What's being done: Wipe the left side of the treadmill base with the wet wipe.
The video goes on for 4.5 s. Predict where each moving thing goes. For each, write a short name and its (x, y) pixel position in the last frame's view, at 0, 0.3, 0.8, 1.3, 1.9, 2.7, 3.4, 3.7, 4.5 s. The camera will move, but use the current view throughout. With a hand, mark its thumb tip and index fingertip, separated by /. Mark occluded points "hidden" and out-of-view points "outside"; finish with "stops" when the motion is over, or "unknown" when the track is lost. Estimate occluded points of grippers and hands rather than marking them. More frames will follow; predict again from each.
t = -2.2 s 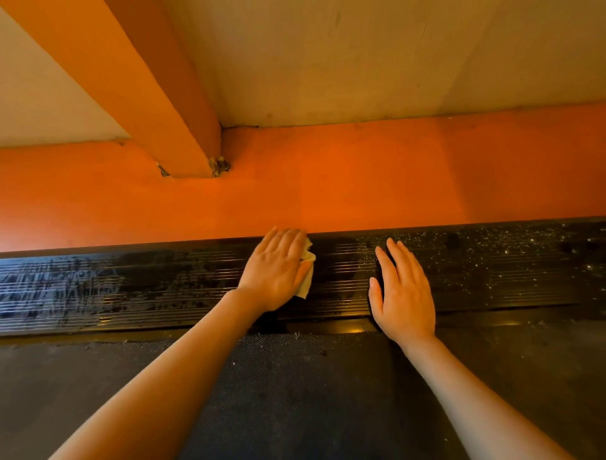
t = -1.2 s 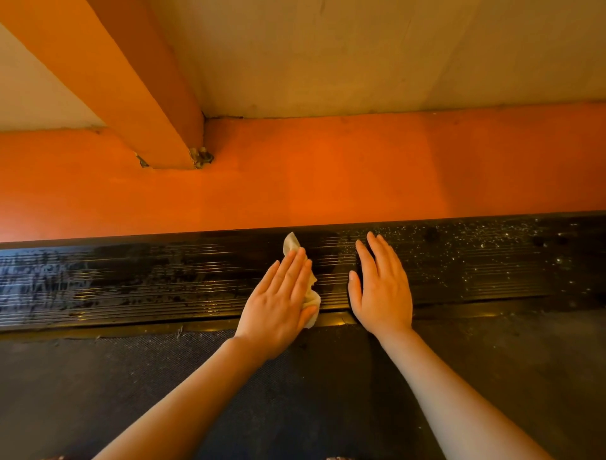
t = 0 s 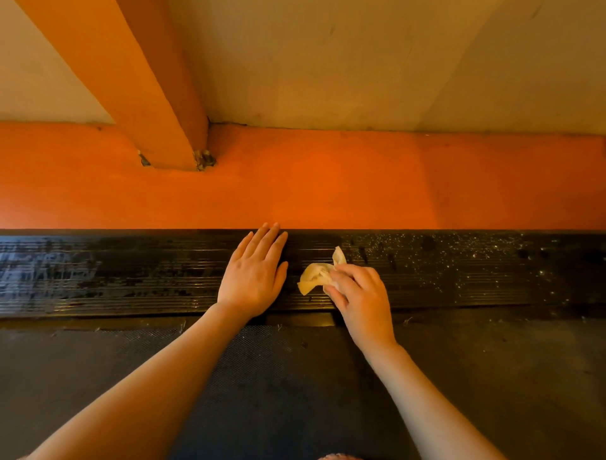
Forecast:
crumpled wet wipe: (321, 274) (318, 273) (313, 272) (355, 266) (354, 251) (331, 236) (381, 238) (357, 275) (384, 250)
left hand: (286, 259)/(281, 233) (286, 259)/(281, 233) (286, 259)/(282, 234) (290, 258)/(282, 229) (293, 260)/(281, 232) (293, 261)/(282, 233) (293, 261)/(282, 233) (293, 261)/(282, 233) (344, 248)/(337, 217)
right hand: (327, 290)/(332, 271) (321, 273)/(327, 252) (308, 291)/(307, 276) (342, 282)/(344, 259) (339, 260)/(343, 238) (317, 250)/(315, 227) (367, 246)/(368, 222) (340, 295)/(346, 258) (371, 261)/(374, 231)

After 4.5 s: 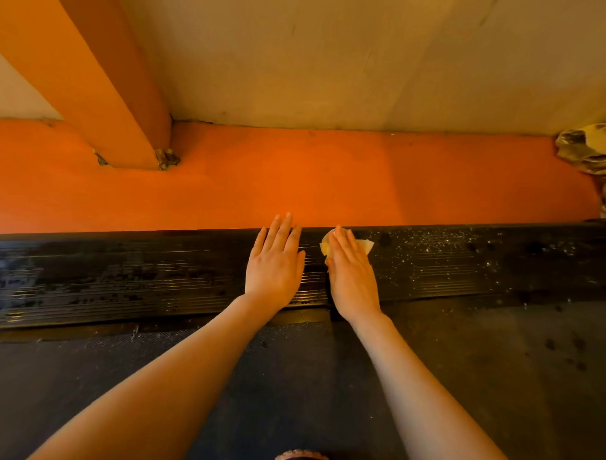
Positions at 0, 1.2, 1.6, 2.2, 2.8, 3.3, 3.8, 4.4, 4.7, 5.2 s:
crumpled wet wipe: (343, 247) (371, 246) (371, 277) (370, 284) (389, 230) (379, 236) (385, 281) (393, 290) (402, 246) (382, 248)
left hand: (303, 246)/(295, 215) (307, 255)/(301, 224) stops
right hand: (330, 258)/(333, 229) (356, 254)/(364, 228) (355, 291)/(362, 263) (352, 297)/(363, 268) (376, 235)/(373, 225) (364, 243)/(369, 218) (372, 291)/(378, 265) (380, 299)/(388, 274) (388, 252)/(395, 227) (369, 256)/(376, 230)

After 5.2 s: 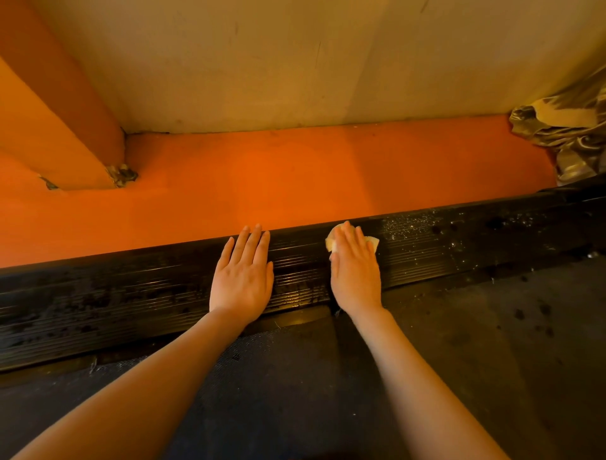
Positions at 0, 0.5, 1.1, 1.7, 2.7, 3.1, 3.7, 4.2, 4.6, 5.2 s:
crumpled wet wipe: (348, 242) (374, 242) (386, 255) (380, 263) (377, 268) (375, 270) (387, 265) (344, 269) (343, 268) (383, 248)
right hand: (336, 252)/(340, 224) (358, 248)/(364, 226) (367, 259)/(380, 237) (361, 263)/(374, 243) (362, 276)/(366, 258) (359, 279)/(365, 260) (371, 270)/(377, 251) (332, 286)/(331, 258) (330, 283)/(330, 254) (368, 257)/(369, 237)

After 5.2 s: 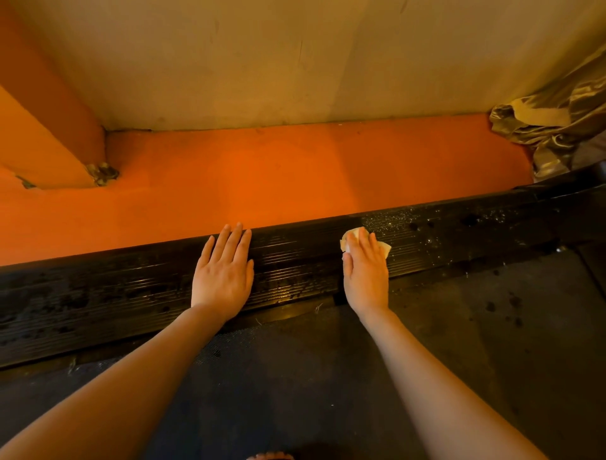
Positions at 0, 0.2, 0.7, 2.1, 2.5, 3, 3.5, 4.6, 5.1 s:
crumpled wet wipe: (362, 245) (363, 245) (365, 248) (365, 248) (365, 248) (351, 250) (335, 274) (365, 253) (355, 225)
left hand: (251, 258)/(244, 230) (255, 255)/(246, 223) (279, 250)/(272, 219) (341, 240)/(331, 220) (326, 243)/(311, 229) (293, 260)/(277, 239) (294, 264)/(277, 242) (322, 245)/(303, 224) (324, 244)/(301, 223)
right hand: (347, 254)/(348, 234) (344, 255)/(346, 234) (328, 264)/(332, 239) (409, 242)/(400, 219) (406, 252)/(399, 227) (355, 266)/(347, 242) (337, 292)/(325, 267) (367, 272)/(357, 240) (353, 225)/(341, 204)

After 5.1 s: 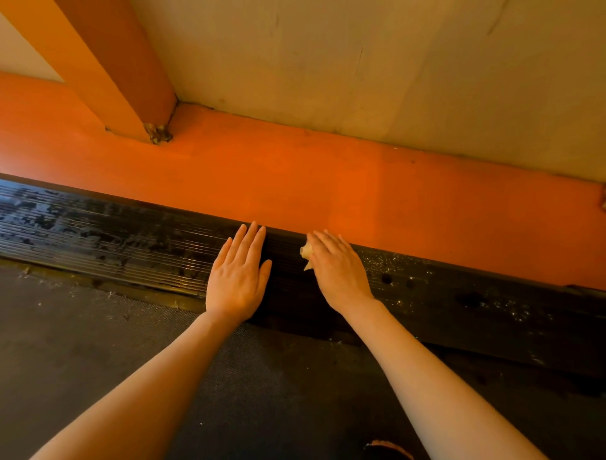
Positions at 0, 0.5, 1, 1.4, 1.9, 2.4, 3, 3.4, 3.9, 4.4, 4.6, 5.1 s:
crumpled wet wipe: (315, 250) (317, 249) (315, 258) (353, 268) (333, 264) (331, 271) (330, 272) (360, 277) (327, 271) (338, 266) (357, 278) (323, 301)
right hand: (316, 251)/(313, 224) (314, 251)/(313, 221) (299, 268)/(314, 238) (325, 280)/(356, 254) (305, 276)/(333, 246) (305, 285)/(328, 254) (304, 283)/(330, 253) (350, 288)/(357, 264) (320, 294)/(322, 264) (328, 288)/(331, 257) (344, 301)/(349, 267) (316, 324)/(315, 292)

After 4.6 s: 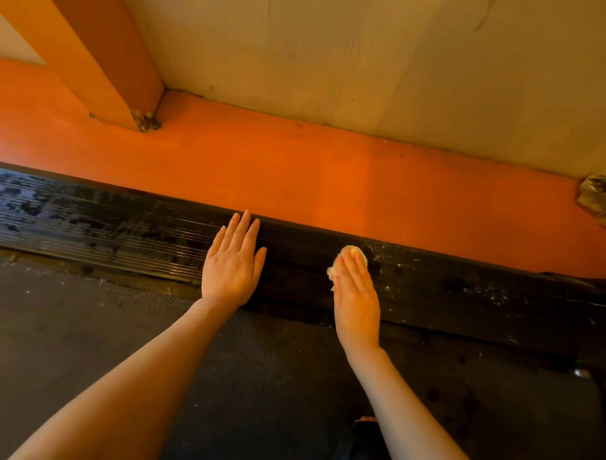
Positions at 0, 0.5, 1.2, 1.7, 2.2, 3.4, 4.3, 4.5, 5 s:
crumpled wet wipe: (347, 266) (315, 287) (362, 290) (366, 281) (362, 271) (388, 287) (377, 259) (414, 263) (403, 269)
left hand: (264, 245)/(253, 219) (264, 245)/(253, 220) (291, 252)/(282, 225) (325, 252)/(315, 224) stops
right hand: (335, 287)/(340, 255) (308, 309)/(307, 279) (352, 309)/(354, 282) (354, 305)/(361, 272) (350, 290)/(358, 260) (375, 308)/(386, 278) (357, 271)/(371, 246) (391, 269)/(411, 250) (381, 277)/(397, 257)

